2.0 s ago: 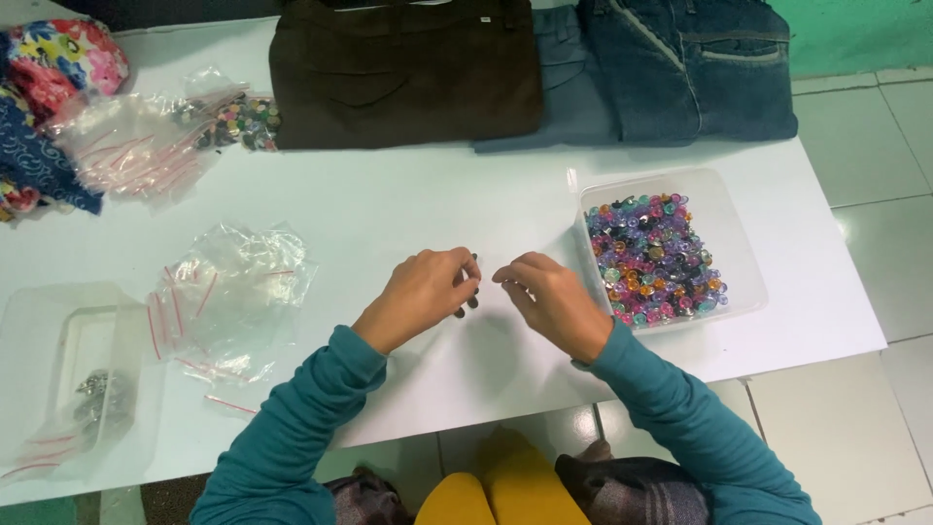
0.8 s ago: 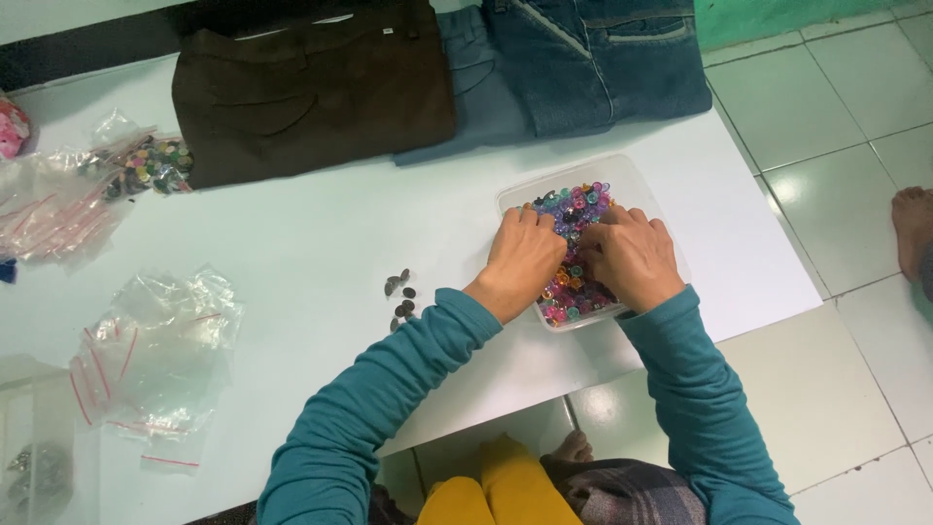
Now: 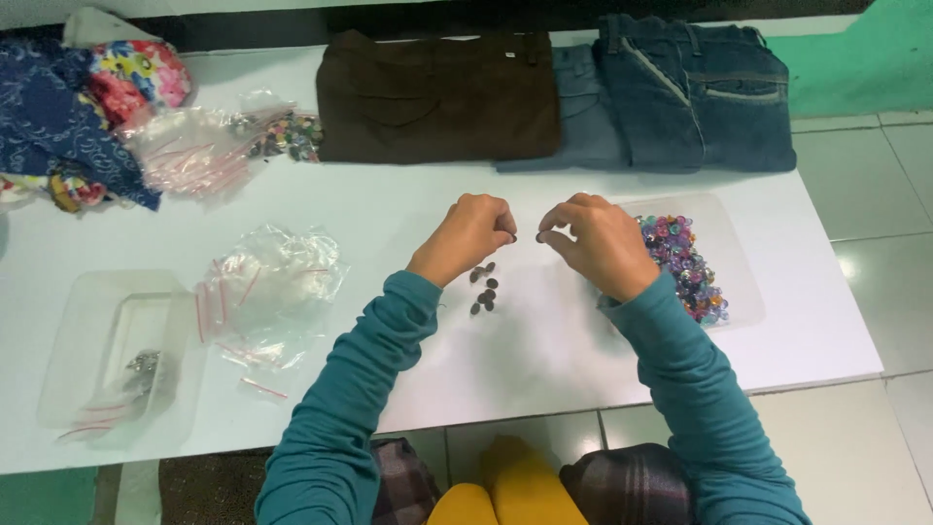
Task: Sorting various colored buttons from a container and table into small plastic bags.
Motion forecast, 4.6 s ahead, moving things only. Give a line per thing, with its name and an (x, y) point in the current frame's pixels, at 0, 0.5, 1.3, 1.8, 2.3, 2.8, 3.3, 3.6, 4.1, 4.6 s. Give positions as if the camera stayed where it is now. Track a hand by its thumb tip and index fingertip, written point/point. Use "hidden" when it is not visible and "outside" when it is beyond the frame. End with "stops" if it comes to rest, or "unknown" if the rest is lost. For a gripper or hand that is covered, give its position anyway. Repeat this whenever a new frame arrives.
small clear zip bag: hidden hidden hidden (259, 310) (363, 250) (486, 200) (483, 214) (482, 213) (471, 227) (457, 220)
dark round button: (513, 238) (473, 253) (476, 263) stops
dark round button: (541, 238) (486, 251) stops
left hand: (506, 241)/(508, 234) (472, 253)/(473, 247) (302, 292)/(307, 277) (228, 320)/(219, 304) (339, 246)/(338, 246) (485, 199)/(470, 201) (495, 218)/(481, 213) (504, 238)/(495, 195) (489, 256)/(501, 208) (474, 244)/(481, 203)
right hand: (551, 236)/(545, 230) (491, 250)/(490, 246) (330, 279)/(327, 271) (279, 288)/(274, 277) (380, 221)/(378, 207) (495, 196)/(494, 186) (491, 219)/(493, 210) (494, 219)/(495, 215) (483, 233)/(485, 230) (499, 241)/(495, 230)

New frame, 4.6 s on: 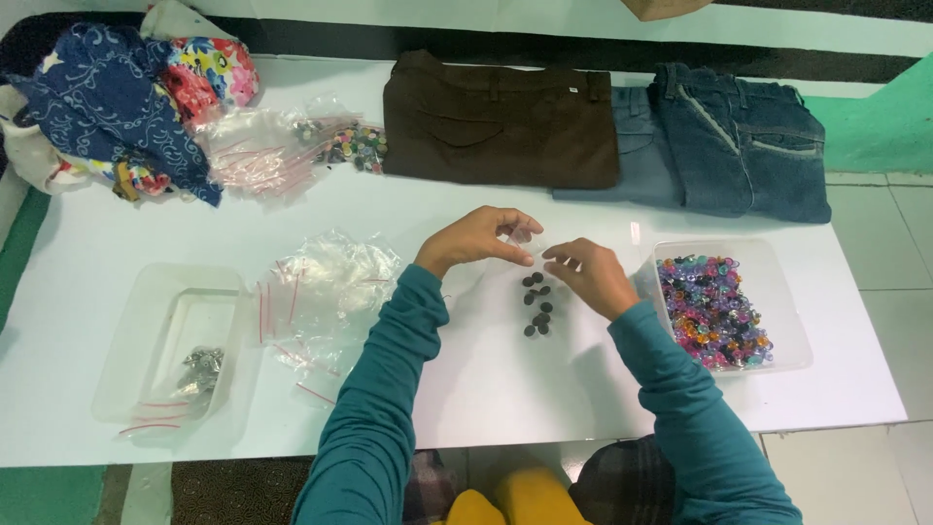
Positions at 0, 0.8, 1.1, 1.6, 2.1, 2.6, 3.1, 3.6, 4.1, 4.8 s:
small clear zip bag: (519, 242) (523, 249) (523, 252) (516, 249) (517, 254) (512, 256) (513, 260) (510, 255) (510, 257) (516, 265)
dark round button: (536, 277) (556, 245) (544, 242) hidden hidden hidden hidden hidden hidden hidden
dark round button: (544, 290) (544, 290) (544, 290) (544, 290) (538, 288) (565, 249) (546, 245) hidden hidden hidden
dark round button: hidden (526, 306) (526, 306) (526, 306) (526, 306) (526, 306) (526, 306) (526, 306) (526, 304) (543, 245)
left hand: (537, 267)/(540, 228) (539, 275)/(545, 234) (542, 281)/(548, 241) (536, 276)/(542, 236) (537, 278)/(544, 235) (536, 280)/(544, 240) (538, 286)/(548, 245) (534, 279)/(540, 239) (533, 278)/(537, 238) (539, 291)/(546, 251)
right hand: (552, 265)/(548, 254) (564, 250)/(560, 240) (560, 251)/(555, 243) (561, 262)/(554, 250) (530, 297)/(528, 289) (579, 251)/(572, 244) (561, 256)/(553, 248) (550, 292)/(547, 284) (528, 317)/(518, 310) (562, 267)/(551, 250)

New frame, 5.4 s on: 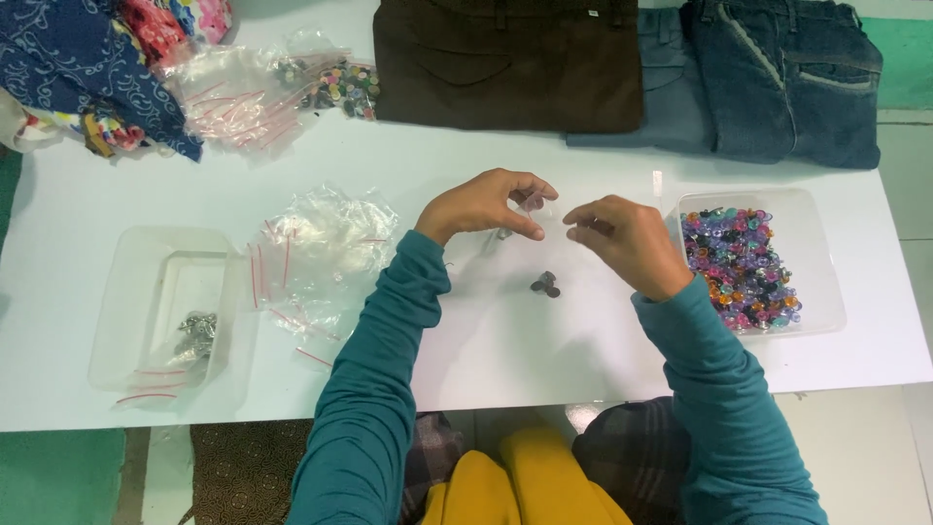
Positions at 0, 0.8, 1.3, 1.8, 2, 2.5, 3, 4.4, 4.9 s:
small clear zip bag: (516, 216) (520, 217) (521, 219) (520, 221) (521, 221) (515, 220) (508, 219) (524, 232) (552, 192)
dark round button: (547, 277) (554, 267) (544, 261) (575, 215) (558, 221) hidden hidden hidden hidden
pair of dark buttons: (545, 289) (545, 289) (545, 289) (545, 289) (545, 289) (545, 289) (521, 293) (546, 226) hidden
left hand: (544, 241)/(552, 197) (546, 244)/(555, 198) (545, 245)/(555, 201) (547, 249)/(556, 205) (548, 252)/(558, 206) (542, 245)/(552, 201) (538, 242)/(546, 197) (548, 260)/(559, 219) (552, 165)/(575, 141)
right hand: (577, 233)/(570, 219) (560, 254)/(551, 248) (548, 266)/(540, 260) (587, 220)/(575, 211) (572, 228)/(561, 215) (580, 218)/(569, 206) (530, 306)/(519, 300) (563, 226)/(554, 210) (567, 222)/(568, 196)

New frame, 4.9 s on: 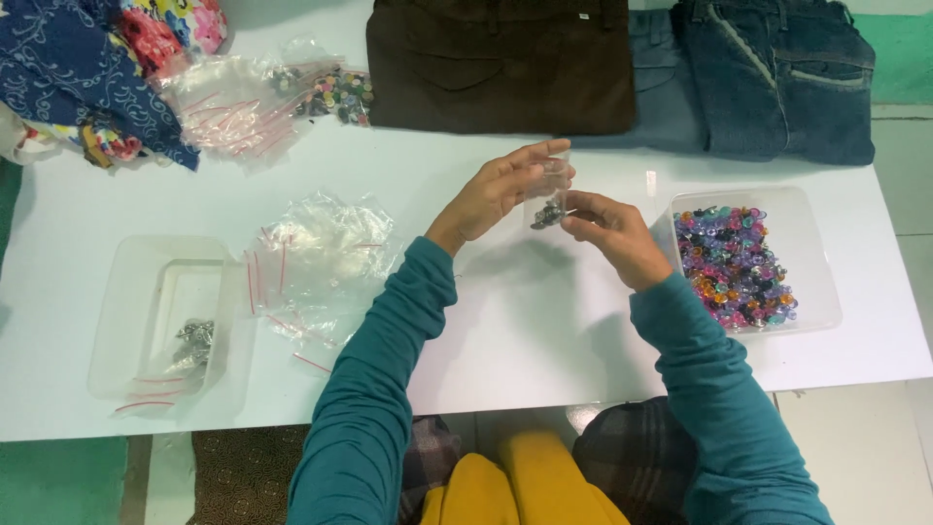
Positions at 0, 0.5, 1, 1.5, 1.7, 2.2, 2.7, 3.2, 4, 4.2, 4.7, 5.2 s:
small clear zip bag: (547, 194) (564, 190) (571, 189) (571, 189) (578, 182) (568, 191) (574, 200) (577, 204) (568, 208) (553, 209) (426, 230) (208, 295)
left hand: (545, 167)/(568, 143) (565, 224)/(569, 186) (565, 221)/(567, 190) (576, 215)/(572, 203) (574, 225)/(571, 199) (577, 200)/(573, 202) (581, 205)/(577, 211) (584, 199)/(579, 197) (584, 199)/(579, 200) (573, 196)/(568, 195) (412, 225)/(413, 219) (111, 367)/(106, 329)
right hand: (562, 224)/(563, 197) (562, 213)/(568, 204) (581, 195)/(577, 193) (571, 206)/(575, 185) (583, 197)/(587, 177) (573, 197)/(567, 192) (576, 196)/(576, 191) (581, 195)/(581, 197) (594, 189)/(586, 191) (565, 202)/(567, 198) (422, 237)/(426, 235) (164, 311)/(170, 302)

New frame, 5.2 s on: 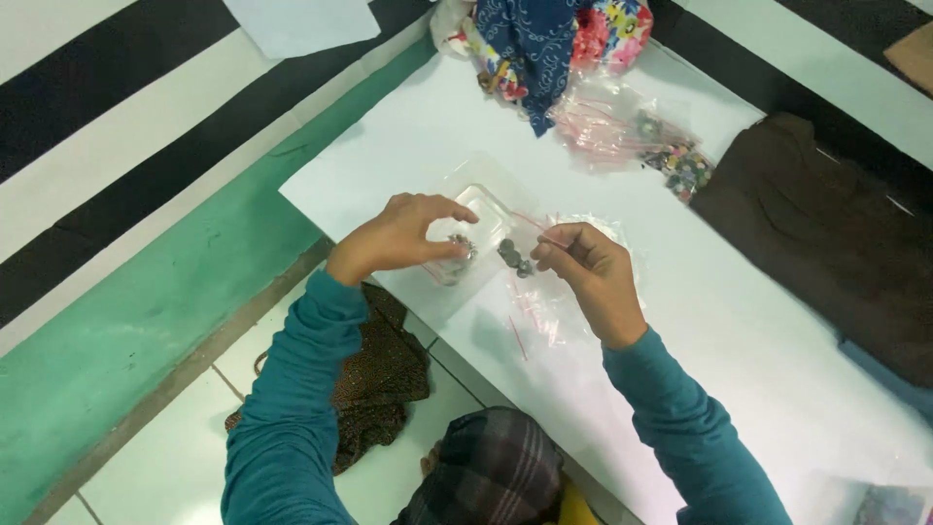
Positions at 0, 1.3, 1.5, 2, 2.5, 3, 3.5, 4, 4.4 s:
small clear zip bag: (522, 245) (470, 250) (456, 248) stops
left hand: (471, 251)/(471, 220) (468, 252)/(473, 239) (486, 258)/(490, 240) (780, 469)/(777, 439) outside outside outside outside outside
right hand: (538, 248)/(538, 242) (495, 270)/(476, 229) (547, 275)/(529, 231) (913, 503)/(901, 461) outside outside outside outside outside

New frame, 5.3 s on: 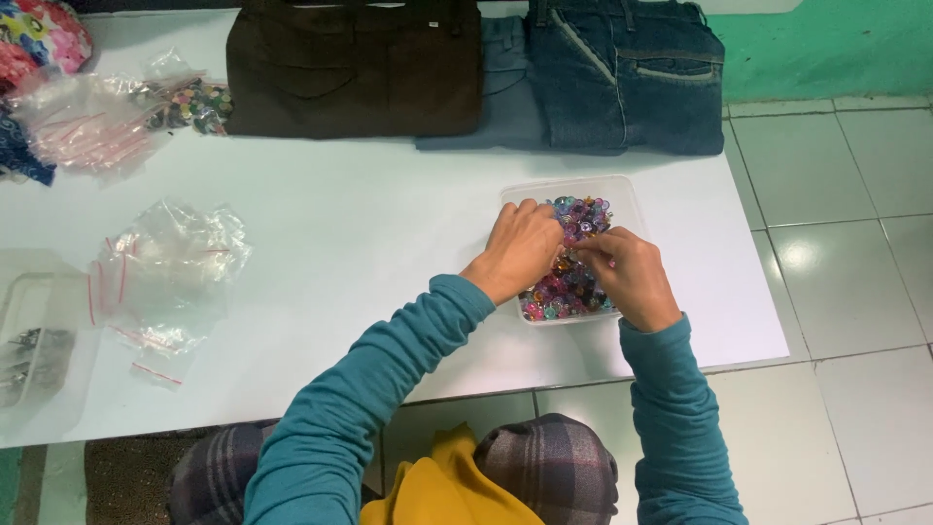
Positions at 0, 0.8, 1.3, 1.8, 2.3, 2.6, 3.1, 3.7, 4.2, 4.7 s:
brown round button: hidden (430, 235) (417, 252) (411, 253) (411, 253) (411, 253) (411, 253) (411, 253) (411, 253) hidden
shiny gray-green button: hidden hidden hidden hidden hidden (595, 225) (580, 240) (566, 244) hidden hidden
shiny gray-green button: hidden hidden hidden hidden hidden hidden hidden hidden (523, 250) (445, 249)
left hand: (556, 247)/(547, 245) (404, 239)/(397, 237) (395, 235)/(394, 238) (545, 240)/(549, 233) (558, 261)/(553, 248) (558, 258)/(558, 247) (531, 257)/(545, 244) (524, 271)/(527, 269) (518, 252)/(521, 241) (438, 258)/(449, 242)
right hand: (583, 254)/(577, 247) (433, 239)/(430, 235) (426, 243)/(423, 237) (578, 216)/(576, 207) (580, 225)/(579, 219) (597, 229)/(599, 224) (579, 247)/(581, 221) (565, 253)/(563, 233) (569, 250)/(572, 236) (513, 230)/(509, 219)

